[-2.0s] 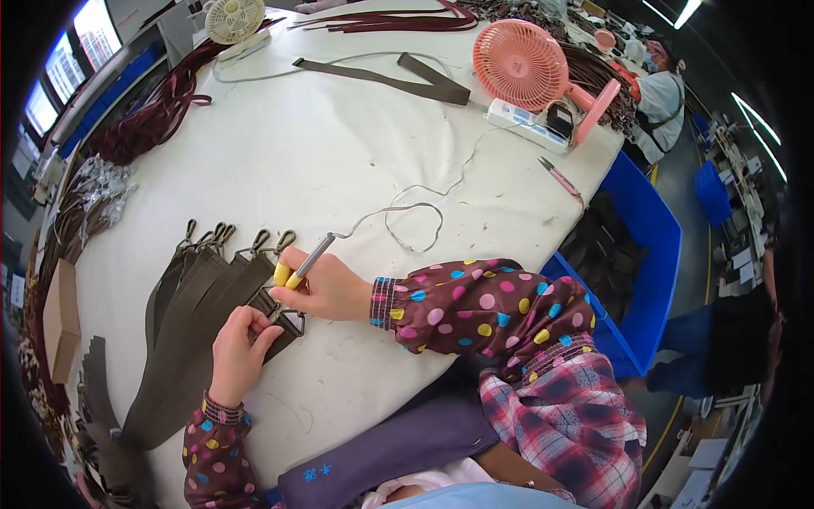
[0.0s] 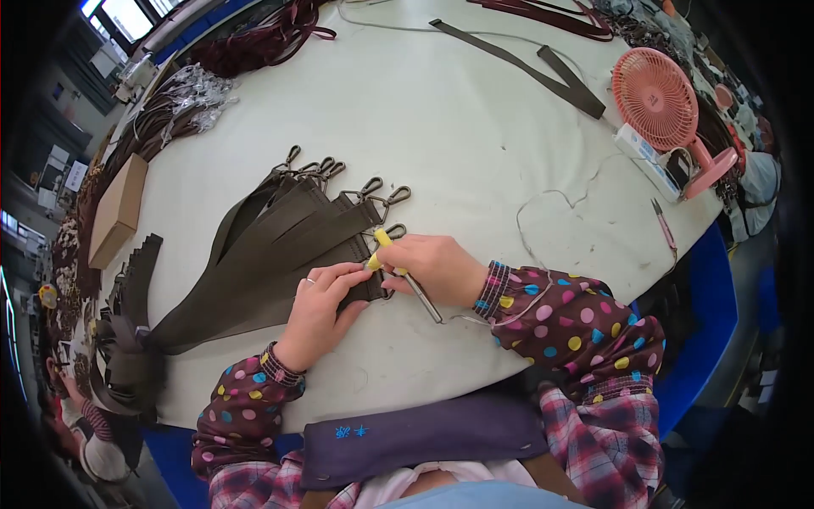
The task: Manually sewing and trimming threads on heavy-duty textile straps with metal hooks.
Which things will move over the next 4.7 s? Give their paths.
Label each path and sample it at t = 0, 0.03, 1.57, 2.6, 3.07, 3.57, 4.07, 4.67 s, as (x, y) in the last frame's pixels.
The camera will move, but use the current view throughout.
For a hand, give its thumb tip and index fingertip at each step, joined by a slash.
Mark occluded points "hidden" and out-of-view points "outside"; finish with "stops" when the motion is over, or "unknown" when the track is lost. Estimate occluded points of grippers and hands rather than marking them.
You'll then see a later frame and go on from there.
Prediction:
corded silver and yellow thread-burning pen: (415, 288) (414, 286) (415, 292) (446, 256) (426, 235) (430, 242) (429, 243) (438, 238)
left hand: (362, 305)/(368, 273) (363, 306)/(369, 275) (358, 308)/(362, 275) (368, 295)/(371, 265) (367, 284)/(355, 278) (365, 280)/(353, 277) (369, 277)/(355, 274) (371, 280)/(375, 269)
right hand: (392, 282)/(386, 264) (391, 282)/(385, 263) (392, 289)/(386, 268) (394, 252)/(389, 244) (377, 260)/(396, 254) (381, 269)/(403, 257) (381, 269)/(404, 256) (391, 261)/(409, 251)

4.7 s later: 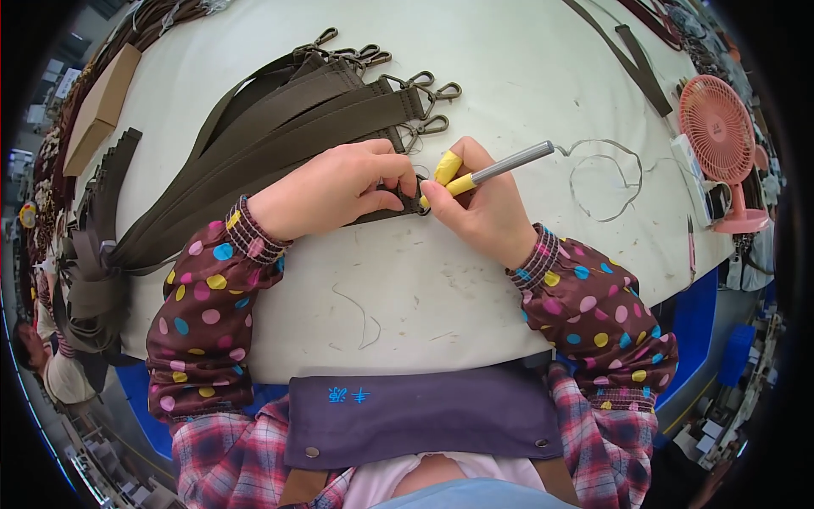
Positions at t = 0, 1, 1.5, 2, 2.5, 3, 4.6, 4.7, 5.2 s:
corded silver and yellow thread-burning pen: (490, 172) (483, 173) (478, 166) (477, 165) (505, 161) (483, 167) (502, 171) (505, 169) (492, 168)
olive strap with metal hook: (383, 209) (383, 208) (382, 206) (383, 204) (390, 205) (385, 204) (361, 257) stops
olive strap with metal hook: (369, 136) (369, 136) (369, 136) (369, 136) (369, 136) (369, 136) (376, 193) (380, 186) (386, 186)
left hand: (391, 203)/(398, 191) (400, 193)/(395, 182) (393, 172)/(387, 171) (398, 173)/(386, 171) (413, 179)/(401, 169) (401, 164)/(381, 166) (376, 216)/(372, 189) (381, 210)/(378, 184) (388, 182)/(379, 178)
right hand: (423, 186)/(448, 178) (418, 190)/(445, 178) (413, 174)/(440, 166) (412, 175)/(439, 166) (439, 155)/(462, 156) (418, 171)/(441, 165) (434, 167)/(457, 162) (436, 166)/(460, 161) (429, 172)/(451, 166)

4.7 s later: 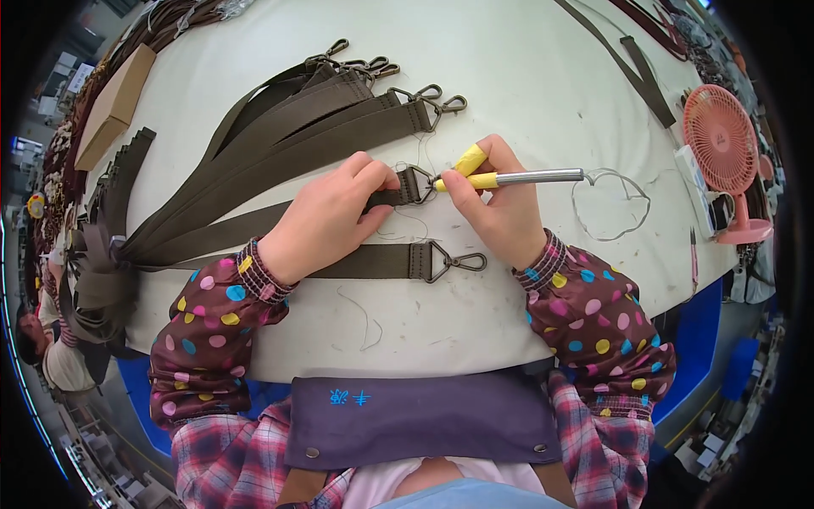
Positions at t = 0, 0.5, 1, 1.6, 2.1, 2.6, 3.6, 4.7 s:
corded silver and yellow thread-burning pen: (507, 179) (495, 178) (483, 178) (486, 178) (486, 184) (486, 180) (477, 186) (484, 177)
olive strap with metal hook: (387, 193) (393, 194) (394, 194) (393, 195) (376, 209) stops
left hand: (388, 219)/(385, 193) (394, 191)/(386, 187) (390, 180)/(383, 181) (383, 183)/(376, 182) (362, 206)/(378, 182) (334, 234)/(337, 225) (401, 201)/(395, 193) (393, 183)/(386, 173)
right hand: (441, 177)/(464, 172) (434, 181)/(456, 176) (419, 189)/(444, 182) (422, 188)/(444, 179) (418, 197)/(442, 189) (424, 193)/(442, 186) (413, 201)/(436, 193) (421, 180)/(446, 174)

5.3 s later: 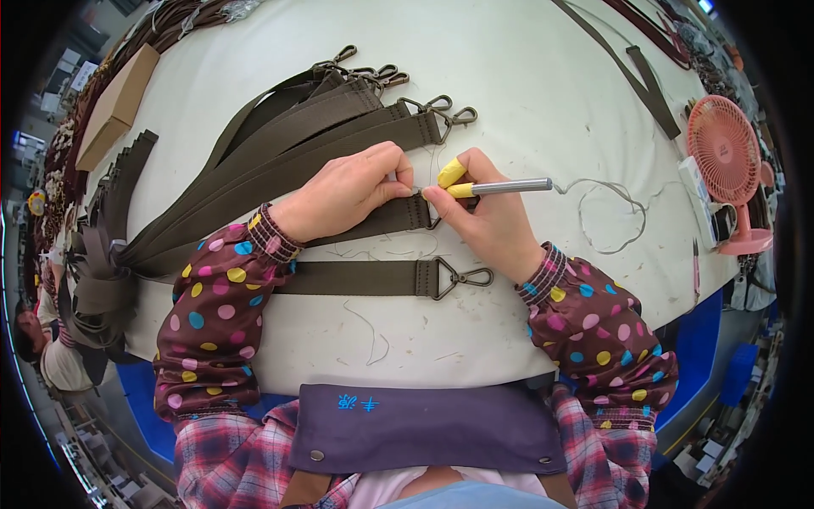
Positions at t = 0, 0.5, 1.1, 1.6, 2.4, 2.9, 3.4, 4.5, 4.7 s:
corded silver and yellow thread-burning pen: (488, 188) (485, 191) (480, 194) (495, 183) (484, 187) (499, 186) (520, 194) (488, 200) (487, 200)
olive strap with metal hook: (384, 219) (382, 218) (387, 226) (394, 213) (390, 220) (390, 216) (401, 207) stops
left hand: (398, 189)/(395, 182) (398, 188)/(394, 181) (394, 207)/(383, 197) (392, 188)/(379, 185) (397, 189)/(379, 187) (395, 200)/(376, 184) (403, 230)/(395, 209) (401, 200)/(385, 199) (401, 200)/(385, 199)

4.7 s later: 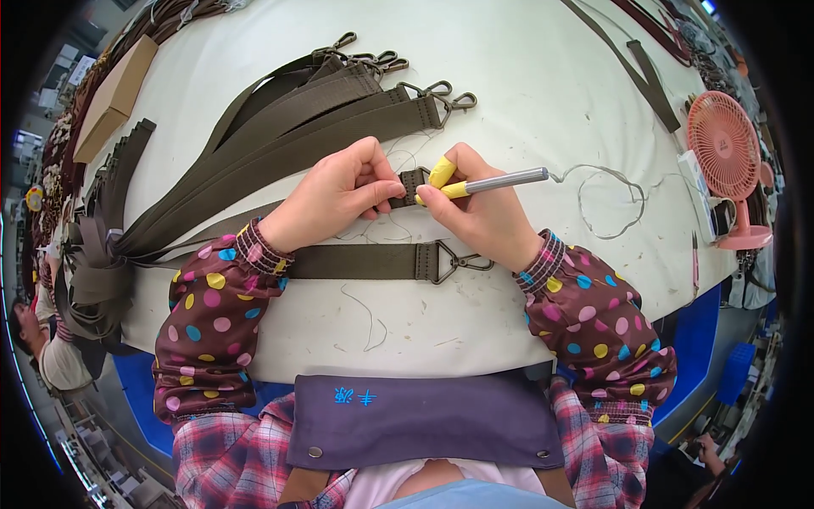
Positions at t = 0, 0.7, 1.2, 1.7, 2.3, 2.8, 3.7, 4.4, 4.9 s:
corded silver and yellow thread-burning pen: (485, 185) (492, 177) (491, 179) (490, 181) (485, 180) (506, 177) (491, 179) (531, 163) (536, 172)
olive strap with metal hook: (398, 193) (386, 204) (385, 204) (384, 210) (384, 210) (388, 210) (390, 210) (387, 235) (387, 235)
olive strap with metal hook: (378, 122) (378, 122) (378, 122) (378, 122) (378, 122) (378, 122) (378, 122) (378, 122) (402, 182)
left hand: (397, 184)/(381, 183) (404, 192)/(403, 183) (406, 191)/(402, 181) (406, 176)/(395, 178) (407, 175)/(396, 177) (413, 187)/(400, 179) (408, 166)/(397, 171) (400, 178)/(397, 151) (398, 207)/(397, 165)
right hand: (420, 194)/(446, 185) (426, 186)/(451, 180) (429, 187)/(449, 180) (426, 182)/(450, 175) (421, 183)/(447, 174) (439, 171)/(463, 169) (428, 181)/(452, 174) (467, 144)/(491, 146) (474, 157)/(495, 158)

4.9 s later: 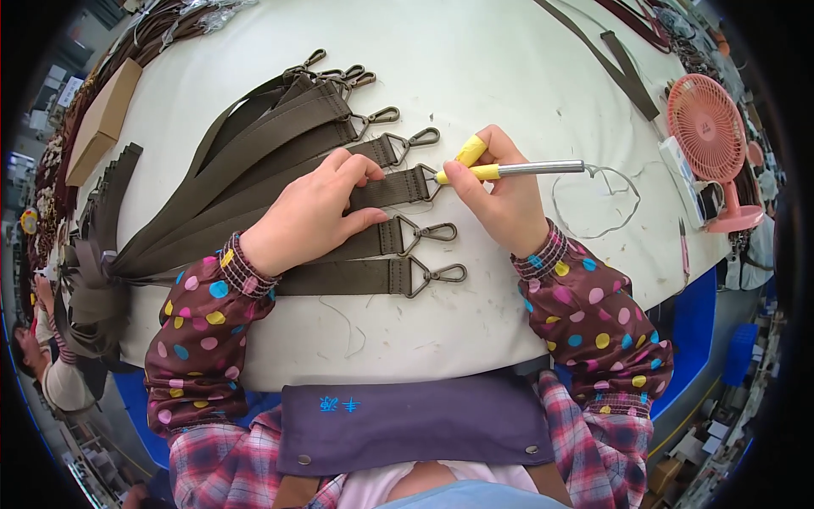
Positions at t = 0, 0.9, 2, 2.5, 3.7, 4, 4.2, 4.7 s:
corded silver and yellow thread-burning pen: (510, 171) (506, 171) (505, 147) (498, 151) (480, 158) (479, 157) (478, 157) (485, 156)
olive strap with metal hook: (376, 192) (396, 191) (394, 193) (403, 184) (399, 187) (400, 186) (400, 186) (375, 199)
left hand: (377, 218)/(374, 177) (400, 200)/(393, 185) (401, 210)/(404, 190) (403, 197)/(387, 193) (401, 184)/(371, 183) (402, 184)/(371, 182) (401, 183)/(370, 182) (391, 189)/(400, 178)
right hand: (446, 162)/(468, 161) (442, 169)/(461, 166) (457, 147)/(467, 155) (444, 155)/(456, 159) (426, 174)/(444, 168) stops

